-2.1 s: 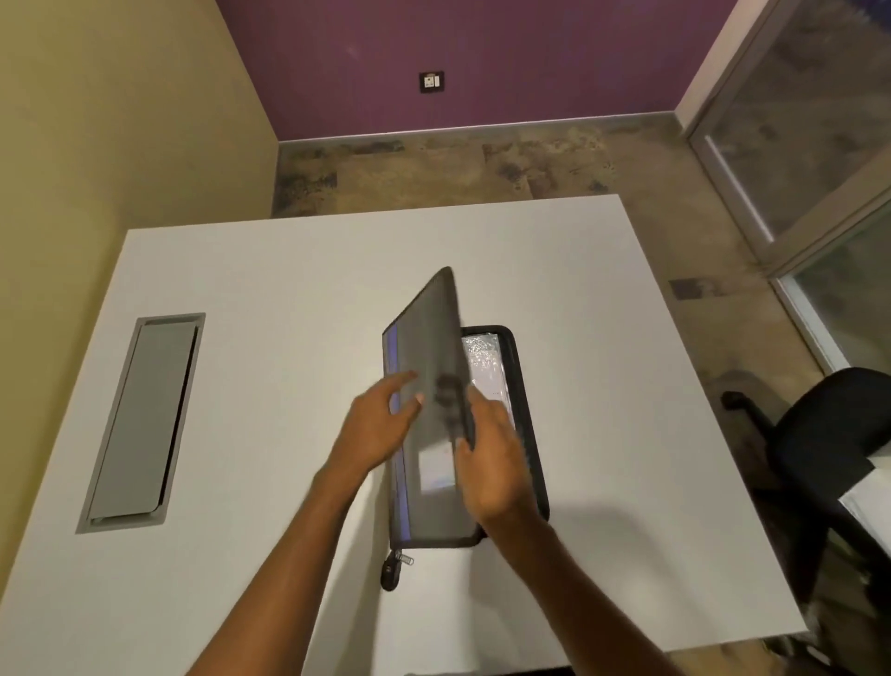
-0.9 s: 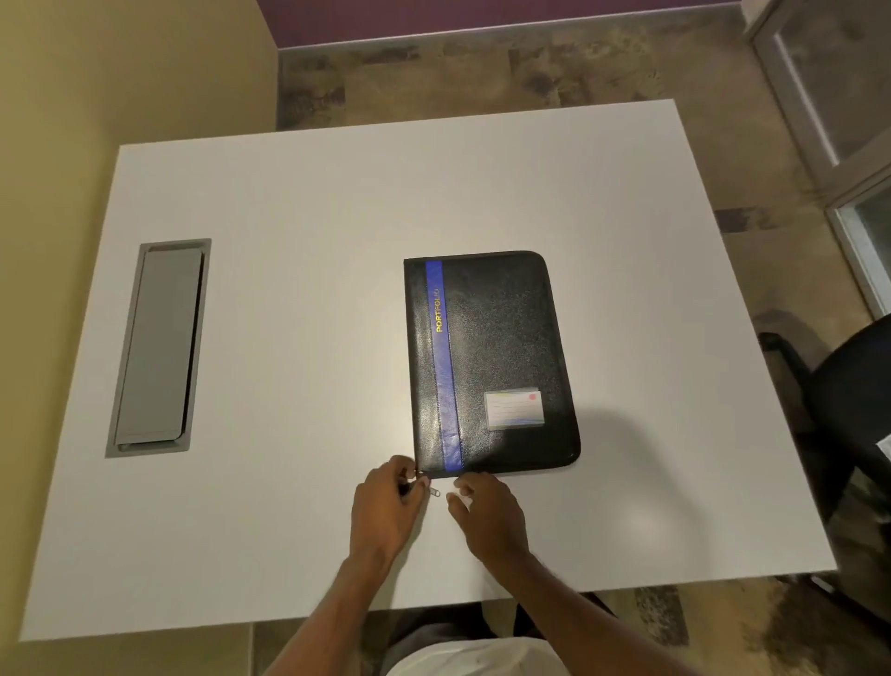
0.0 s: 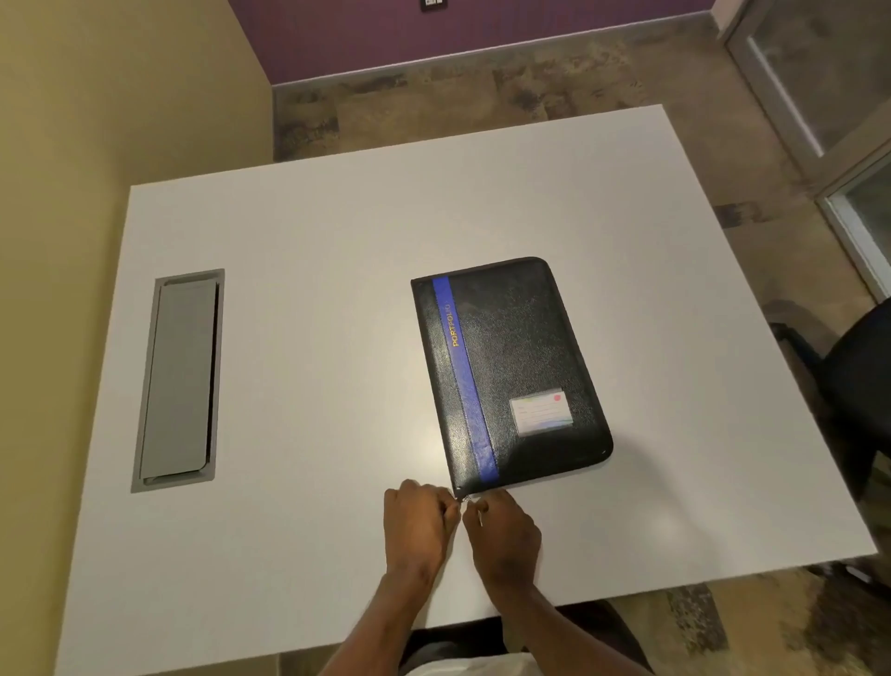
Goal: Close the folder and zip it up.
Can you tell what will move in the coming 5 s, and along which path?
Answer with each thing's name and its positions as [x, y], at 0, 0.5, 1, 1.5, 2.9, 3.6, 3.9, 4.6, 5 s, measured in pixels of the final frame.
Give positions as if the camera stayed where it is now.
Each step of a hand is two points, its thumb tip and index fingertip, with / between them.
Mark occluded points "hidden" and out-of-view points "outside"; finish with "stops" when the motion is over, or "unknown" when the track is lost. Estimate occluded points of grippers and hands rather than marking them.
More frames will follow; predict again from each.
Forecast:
black zippered portfolio folder with blue stripe: [508, 372] [510, 374] [511, 369] [513, 373] [515, 369] [519, 349] [519, 342] [515, 336] [511, 345]
left hand: [446, 503]/[449, 520] [444, 503]/[441, 517] [533, 498]/[491, 415] [558, 416]/[524, 334] [427, 307]/[417, 295] [430, 284]/[429, 267] [436, 270]/[437, 254] [460, 261]/[451, 246] [492, 275]/[464, 247]
right hand: [467, 520]/[474, 524] [578, 487]/[581, 487] [622, 460]/[618, 456] [633, 444]/[630, 447] [614, 381]/[605, 386] [580, 300]/[575, 297] [573, 271]/[569, 269] [585, 263]/[582, 267] [585, 262]/[584, 265]

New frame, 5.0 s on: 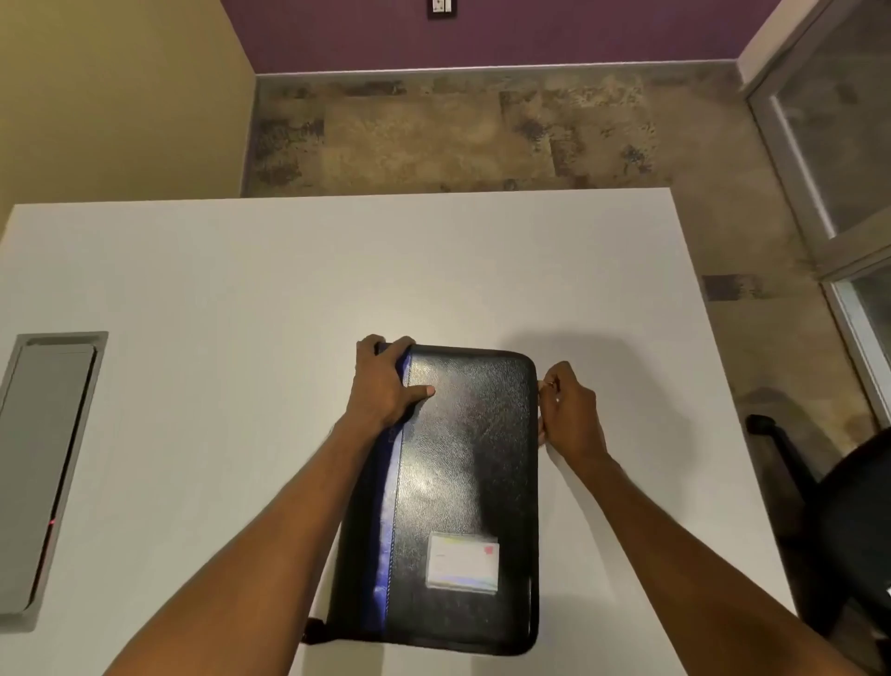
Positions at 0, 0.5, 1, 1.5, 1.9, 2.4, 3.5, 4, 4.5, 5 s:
black zippered portfolio folder with blue stripe: [445, 489] [453, 494] [455, 489] [457, 489] [456, 486] [457, 485] [454, 484] [456, 489] [455, 493] [387, 481]
left hand: [434, 393]/[408, 346] [437, 398]/[415, 349] [435, 392]/[396, 346] [406, 387]/[375, 348] [399, 387]/[371, 347] [386, 378]/[380, 353] [390, 380]/[380, 348] [384, 416]/[376, 387] [379, 507]/[359, 515] [322, 502]/[303, 468]
right hand: [552, 390]/[549, 395] [526, 355]/[521, 352] [493, 347]/[490, 346] [480, 345]/[488, 336] [475, 343]/[479, 345] [508, 335]/[515, 320] [401, 336]/[400, 336] [467, 369]/[480, 343] [504, 508]/[543, 490] [431, 512]/[472, 482]

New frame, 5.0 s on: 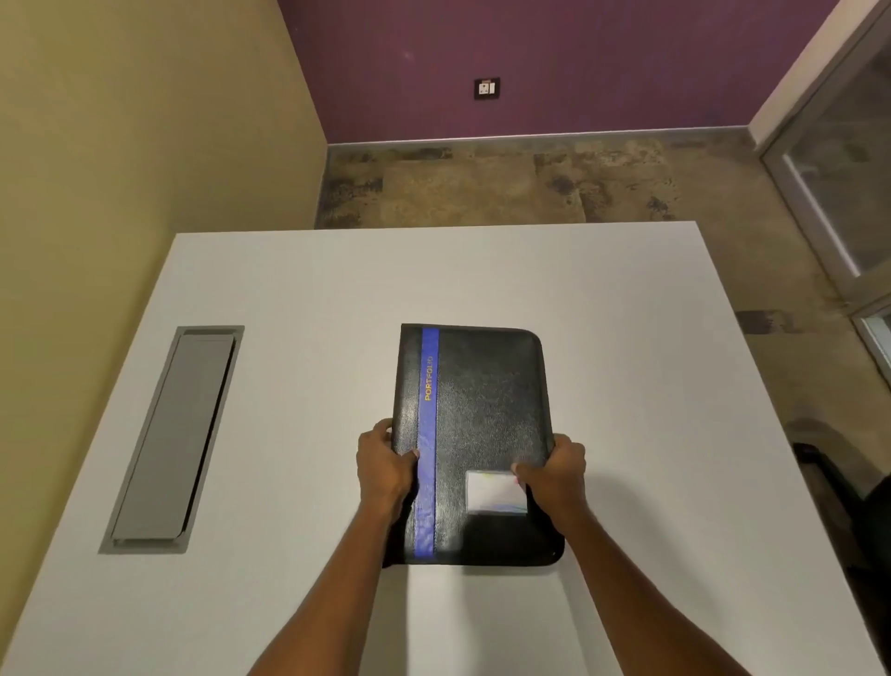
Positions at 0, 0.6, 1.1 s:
black zippered portfolio folder with blue stripe: [472, 440] [384, 414] [385, 414]
left hand: [422, 452]/[406, 426] [334, 432]/[319, 409] [339, 450]/[322, 437]
right hand: [509, 467]/[540, 449] [422, 435]/[456, 415] [430, 459]/[452, 425]

